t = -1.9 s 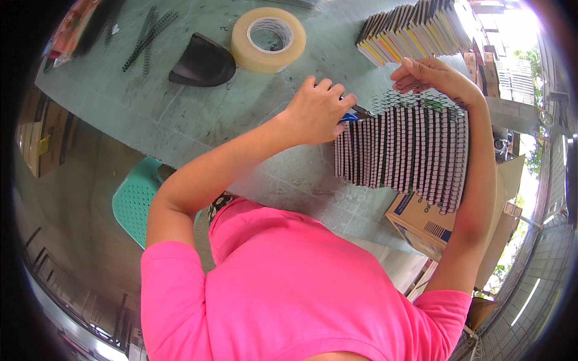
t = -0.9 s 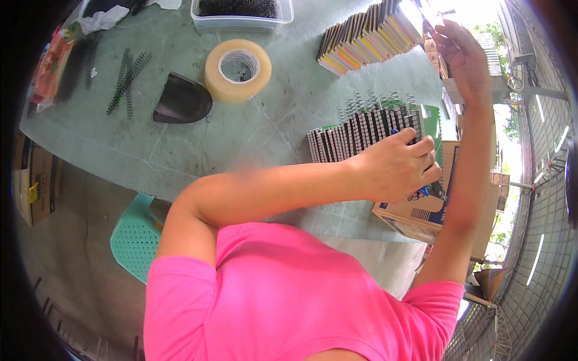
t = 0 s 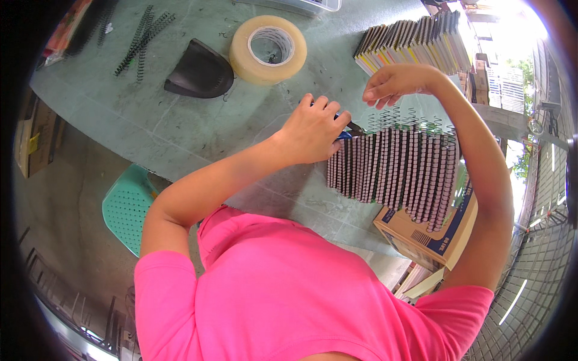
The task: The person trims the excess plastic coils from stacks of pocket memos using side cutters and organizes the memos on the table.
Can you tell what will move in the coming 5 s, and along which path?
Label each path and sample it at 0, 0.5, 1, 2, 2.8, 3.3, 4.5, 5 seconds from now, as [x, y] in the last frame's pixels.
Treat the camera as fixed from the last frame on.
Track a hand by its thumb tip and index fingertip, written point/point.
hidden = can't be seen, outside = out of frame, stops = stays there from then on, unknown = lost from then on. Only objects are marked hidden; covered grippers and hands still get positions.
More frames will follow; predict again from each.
blue-handled side cutters: [348, 132] [346, 130] [347, 128] [353, 121] [361, 124] [362, 123] [374, 125] [375, 127]
left hand: [332, 143]/[343, 118] [332, 141]/[344, 116] [332, 138]/[344, 115] [334, 129]/[346, 114] [337, 134]/[350, 119] [338, 135]/[352, 115] [343, 134]/[359, 115] [344, 137]/[357, 121]
right hand: [366, 97]/[368, 100] [377, 74]/[385, 73] [391, 41]/[384, 56] [372, 127]/[365, 130] [376, 125]/[368, 129] [378, 127]/[371, 131] [383, 126]/[375, 131] [385, 128]/[377, 132]

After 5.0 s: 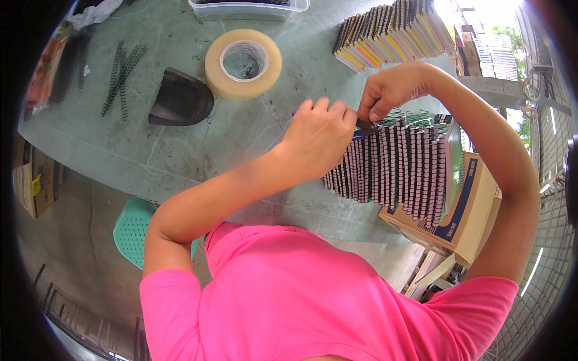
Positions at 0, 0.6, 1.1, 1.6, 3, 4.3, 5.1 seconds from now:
blue-handled side cutters: [359, 129] [367, 130] [375, 125] [376, 130] [251, 140] stops
left hand: [332, 140]/[343, 122] [341, 139]/[350, 122] [352, 127]/[354, 116] [354, 138]/[360, 114] [275, 228]/[280, 223] outside [258, 154]/[259, 120]
right hand: [373, 124]/[365, 129] [378, 121]/[368, 128] [379, 121]/[373, 128] [377, 122]/[369, 129] [379, 129]/[363, 133] [471, 111]/[455, 79] [413, 206]/[449, 143]

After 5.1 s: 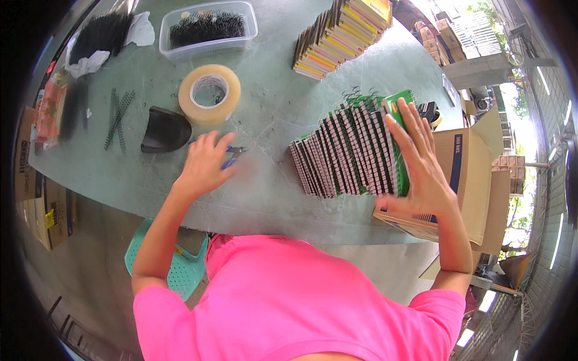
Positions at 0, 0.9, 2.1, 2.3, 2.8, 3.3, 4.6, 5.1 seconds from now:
blue-handled side cutters: [230, 155] [279, 155] [321, 117] [324, 116] [322, 119] [328, 116] [332, 118] [338, 110]
left hand: [236, 169]/[232, 139] [282, 167]/[274, 150] [323, 130]/[319, 105] [325, 129]/[322, 103] [312, 132]/[311, 113] [314, 133]/[314, 104] [315, 131]/[313, 111] [319, 122]/[320, 96]
right hand: [380, 187]/[397, 113] [425, 140]/[430, 124] [354, 99]/[338, 86] [350, 98]/[340, 95] [355, 105]/[344, 106] [352, 101]/[339, 104] [368, 98]/[350, 107] [361, 91]/[343, 97]

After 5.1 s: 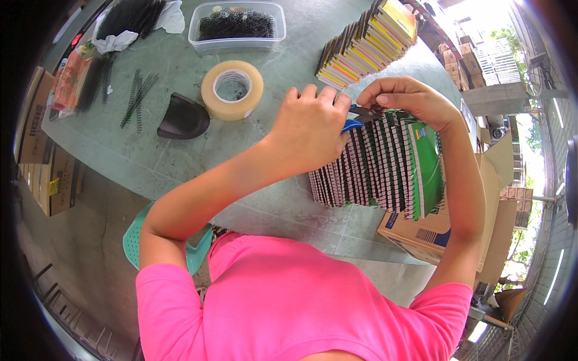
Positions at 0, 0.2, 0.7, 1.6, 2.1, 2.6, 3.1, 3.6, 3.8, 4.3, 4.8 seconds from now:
blue-handled side cutters: [354, 117] [355, 118] [362, 130] [377, 121] [374, 118] [258, 150] [248, 145] [248, 145] [248, 145] [248, 145] [272, 164]
bunch of black coil offcuts: hidden hidden hidden hidden [380, 103] [383, 109] [374, 121] [357, 137] [346, 143] hidden hidden
left hand: [334, 129]/[338, 104] [334, 129]/[337, 109] [343, 140]/[349, 114] [351, 128]/[353, 103] [351, 128]/[347, 107] [263, 158]/[259, 137] [383, 147]/[379, 118] [371, 116]/[372, 130] [359, 107]/[358, 123] [253, 43]/[249, 36] [277, 182]/[278, 171]
right hand: [378, 102]/[360, 107] [378, 104]/[362, 109] [381, 99]/[370, 117] [381, 97]/[366, 106] [379, 95]/[369, 107] [384, 125]/[371, 130] [375, 130]/[363, 136] [393, 113]/[387, 102] [382, 137]/[384, 114] [382, 137]/[384, 117] [388, 131]/[386, 115]

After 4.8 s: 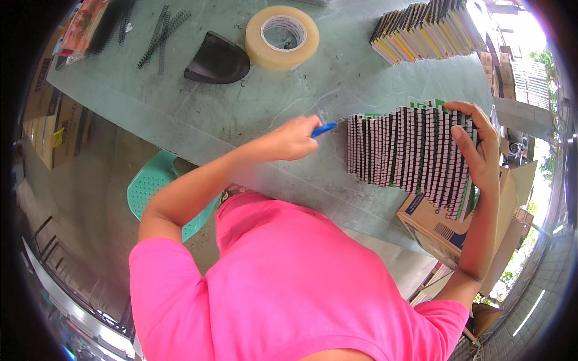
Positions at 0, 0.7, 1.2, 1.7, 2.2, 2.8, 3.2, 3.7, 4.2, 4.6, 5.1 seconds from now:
blue-handled side cutters: [323, 129] [335, 141] [348, 129] [332, 147] [334, 146] [332, 145] [334, 145] [331, 149] [333, 151] [344, 131] [335, 147]
left hand: [313, 146]/[315, 134] [331, 127]/[334, 145] [329, 145]/[326, 135] [336, 130]/[329, 141] [338, 129]/[332, 140] [338, 128]/[333, 139] [333, 133]/[327, 143] [340, 141]/[332, 142] [338, 130]/[339, 142] [340, 143]/[334, 131] [342, 128]/[345, 140]

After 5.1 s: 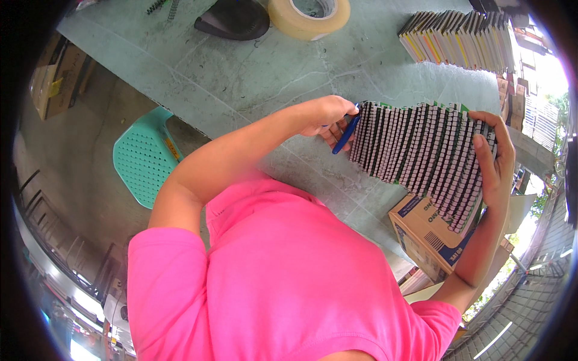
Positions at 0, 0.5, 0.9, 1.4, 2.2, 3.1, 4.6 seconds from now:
blue-handled side cutters: [348, 129] [358, 113] [353, 130] [361, 114] [345, 135] [348, 130] [367, 124]
left hand: [354, 113]/[354, 126] [353, 129]/[346, 120] [357, 112]/[360, 130] [356, 125]/[347, 121] [355, 122]/[352, 130] [357, 122]/[352, 131] [364, 133]/[360, 128]

